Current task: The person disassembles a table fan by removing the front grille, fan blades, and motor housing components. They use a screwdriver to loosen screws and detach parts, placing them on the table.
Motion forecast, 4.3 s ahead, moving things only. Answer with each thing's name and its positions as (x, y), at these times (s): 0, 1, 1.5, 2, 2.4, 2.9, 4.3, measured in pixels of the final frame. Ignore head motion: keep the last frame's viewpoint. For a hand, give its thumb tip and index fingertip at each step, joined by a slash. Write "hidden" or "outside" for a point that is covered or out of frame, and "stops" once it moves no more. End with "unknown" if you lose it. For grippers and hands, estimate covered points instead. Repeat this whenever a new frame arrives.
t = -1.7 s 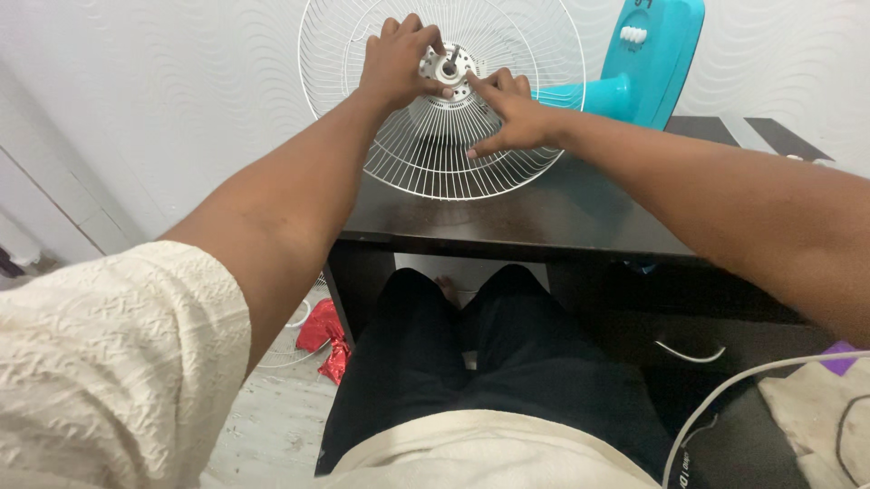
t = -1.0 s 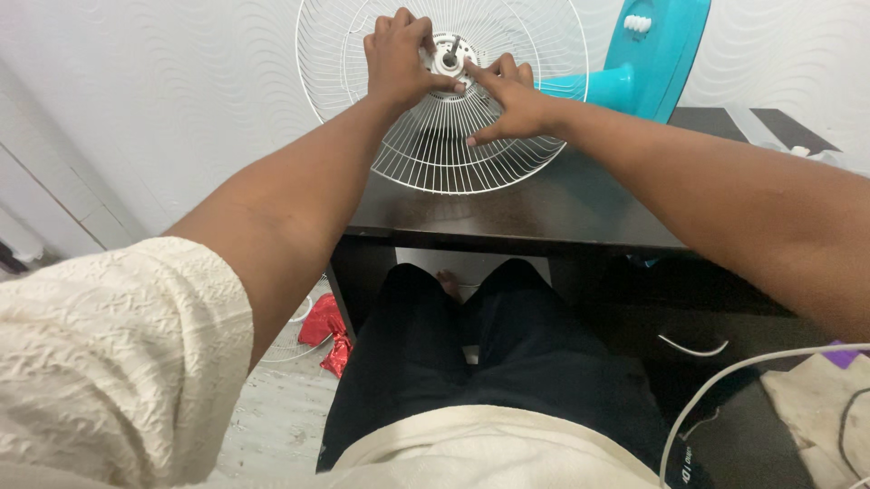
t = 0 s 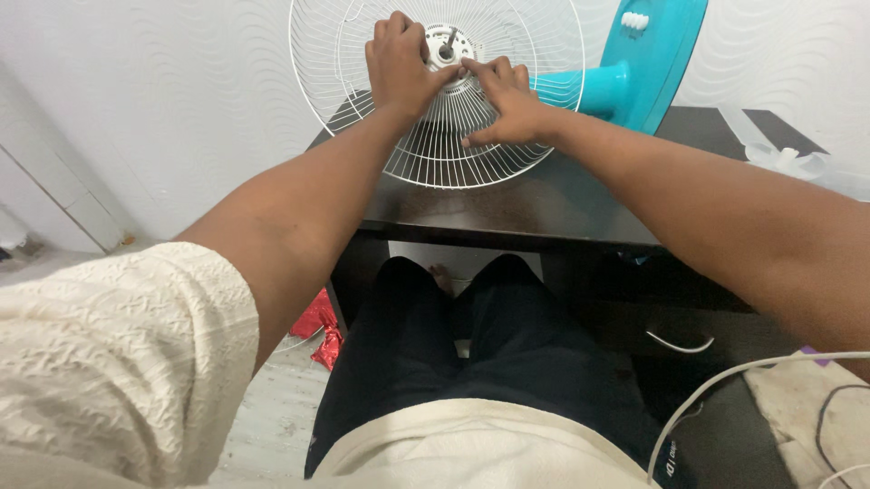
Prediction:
left hand: (460, 71)/(424, 61) (441, 72)/(442, 36) (455, 86)/(426, 50) (461, 64)/(428, 45) (453, 72)/(440, 37) (466, 74)/(430, 41) (448, 72)/(454, 32)
right hand: (470, 151)/(463, 61) (467, 147)/(465, 66) (450, 122)/(465, 61) (448, 117)/(469, 55) (450, 119)/(465, 59) (451, 122)/(464, 62) (462, 78)/(474, 61)

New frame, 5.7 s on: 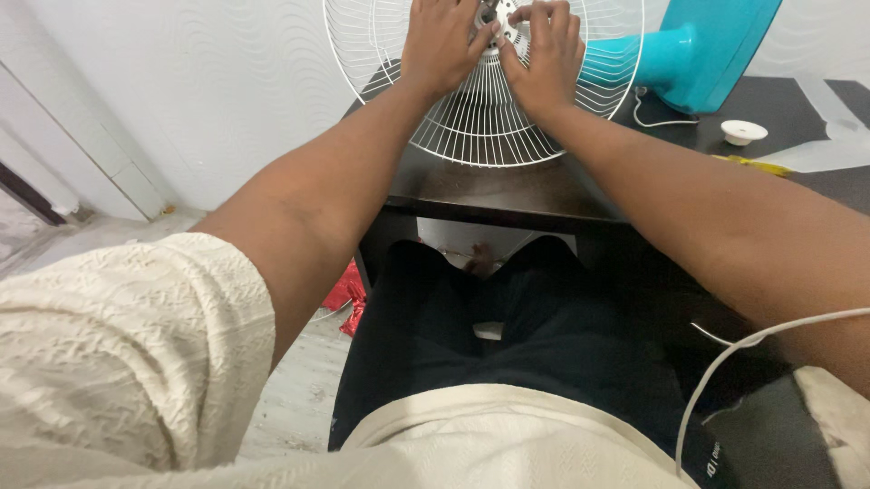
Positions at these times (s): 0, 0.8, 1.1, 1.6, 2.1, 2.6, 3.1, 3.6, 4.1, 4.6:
left hand: (495, 24)/outside (483, 21)/outside (486, 17)/(470, 1) (486, 11)/(472, 1) (491, 20)/outside outside/(464, 2) (496, 15)/outside (472, 19)/outside (477, 33)/(473, 3) (474, 21)/(465, 5)
right hand: (502, 43)/(516, 22) (507, 41)/(510, 29) (504, 46)/(511, 15) (494, 54)/(507, 40) (496, 49)/(503, 42) (499, 54)/(512, 16) (497, 49)/(505, 44) (495, 53)/(511, 37) (498, 50)/(507, 29) (491, 60)/(503, 35)

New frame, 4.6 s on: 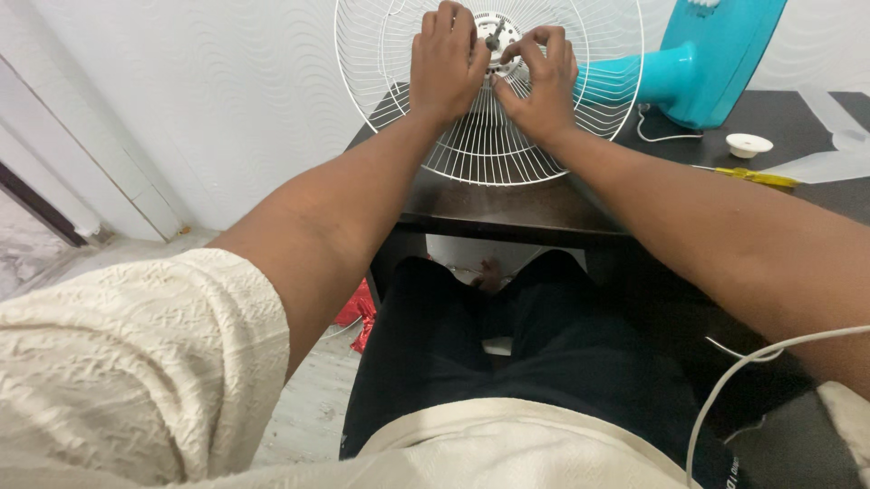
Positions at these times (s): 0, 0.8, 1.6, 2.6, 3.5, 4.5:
left hand: (480, 46)/(471, 32) (476, 51)/(483, 12) (490, 49)/(464, 28) (485, 62)/(464, 41) (492, 60)/(479, 22) (498, 71)/(488, 16)
right hand: (496, 82)/(508, 59) (513, 117)/(493, 61) (510, 105)/(509, 36) (511, 100)/(500, 26) (509, 112)/(504, 51) (509, 111)/(498, 56)

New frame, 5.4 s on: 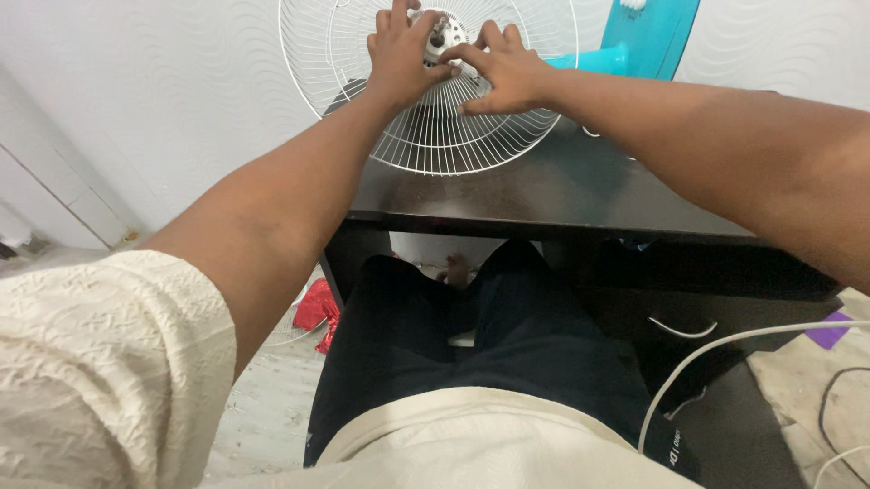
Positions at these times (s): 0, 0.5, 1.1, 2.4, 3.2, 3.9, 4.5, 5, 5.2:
white wire fan grille: (434, 49) (435, 51) (435, 46) (435, 45) (439, 45) (420, 64) (415, 75) stops
white plastic ring nut: (436, 42) (434, 46) (436, 42) (435, 40) (442, 39) (444, 54) (432, 72) (440, 77) (460, 80)
turquoise fan body with white motor: (601, 62) (601, 62) (601, 62) (601, 62) (601, 62) (590, 72) (572, 74) stops
left hand: (458, 77)/(441, 20) (456, 82)/(424, 29) (459, 78)/(441, 23) (436, 73)/(446, 28) (450, 73)/(443, 22) (441, 54)/(425, 54) (436, 84)/(419, 84) (452, 61)/(427, 49) (459, 59)/(441, 57)
right hand: (465, 114)/(447, 58) (469, 111)/(459, 43) (467, 114)/(451, 59) (471, 113)/(451, 61) (463, 104)/(463, 55) (450, 120)/(454, 73) (444, 130)/(448, 89) (446, 116)/(454, 72) (454, 95)/(465, 72)

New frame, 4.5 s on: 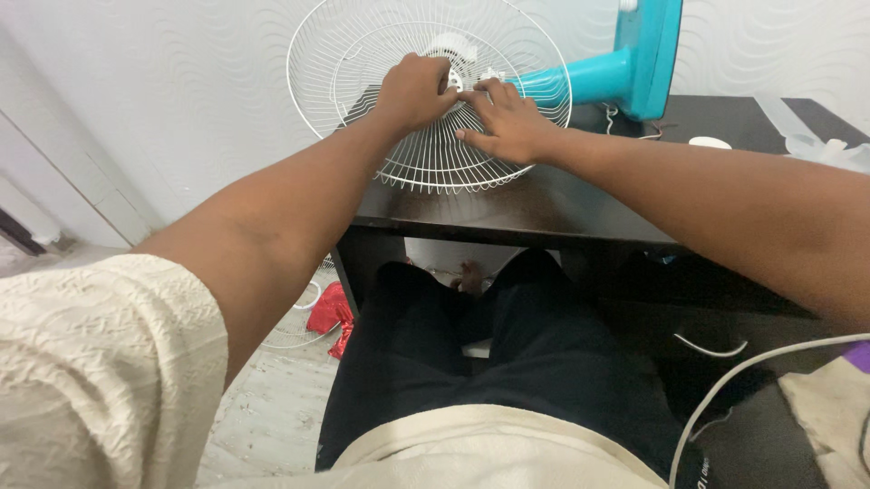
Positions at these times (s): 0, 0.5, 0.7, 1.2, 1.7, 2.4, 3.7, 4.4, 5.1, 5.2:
white wire fan grille: (432, 82) (432, 81) (431, 81) (437, 85) (437, 95) (446, 100) outside outside outside outside
white plastic ring nut: (449, 79) (458, 83) (477, 87) (498, 119) outside stops
translucent fan blade: (829, 152) (829, 152) (829, 152) (829, 152) hidden hidden (826, 175) outside outside outside
left hand: (453, 90)/(436, 90) (470, 68)/(445, 55) (476, 66)/(459, 64) (322, 38)/(274, 14) (311, 109)/(322, 107) (310, 110)/(329, 110) (682, 23)/(684, 41) (734, 55)/(676, 80) (732, 102)/(684, 125) (736, 104)/(680, 129)
right hand: (460, 135)/(465, 96) (461, 122)/(471, 78) (471, 102)/(482, 78) (487, 110)/(490, 102) (540, 40)/(546, 35) (581, 45)/(580, 57) (841, 167)/(833, 175) outside outside outside

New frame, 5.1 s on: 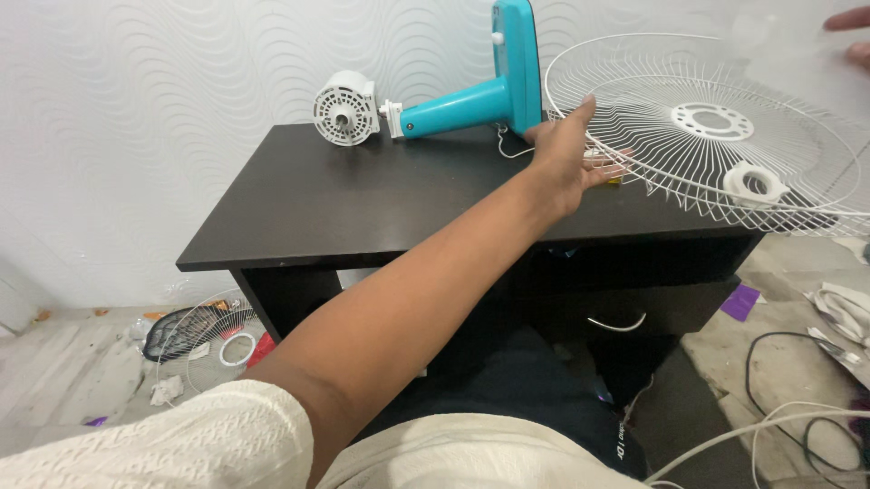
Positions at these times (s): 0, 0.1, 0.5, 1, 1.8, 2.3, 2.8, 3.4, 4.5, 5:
white wire fan grille: (711, 122) (714, 128) (698, 128) (726, 106) (678, 132) (677, 138) (663, 138) stops
translucent fan blade: (768, 34) (745, 65) (718, 118) (661, 126) stops
white round blade cap: (586, 147) (586, 147) (586, 147) (586, 147) hidden hidden (519, 139) (524, 123) (594, 143) (594, 143)
yellow screwdriver: (613, 181) (613, 181) (613, 181) (613, 181) (525, 169) (515, 161) (524, 161) (523, 159) (470, 161) (476, 152)
left hand: (593, 100)/(562, 123) (596, 102)/(560, 126) (592, 101)/(549, 135) (582, 100)/(577, 104) (502, 174)/(505, 166) (490, 167)/(499, 157) (505, 163)/(523, 142) (503, 159)/(521, 136) (389, 96)/(368, 80) (344, 113)/(344, 109)
right hand: (802, 95)/(790, 91) (801, 95)/(788, 88) (734, 135)/(727, 100) (748, 170)/(738, 137) (698, 191)/(691, 164) (665, 203)/(672, 167) (517, 138)/(510, 118) (538, 136)/(538, 119) (482, 160)/(487, 159) (489, 155)/(494, 156)

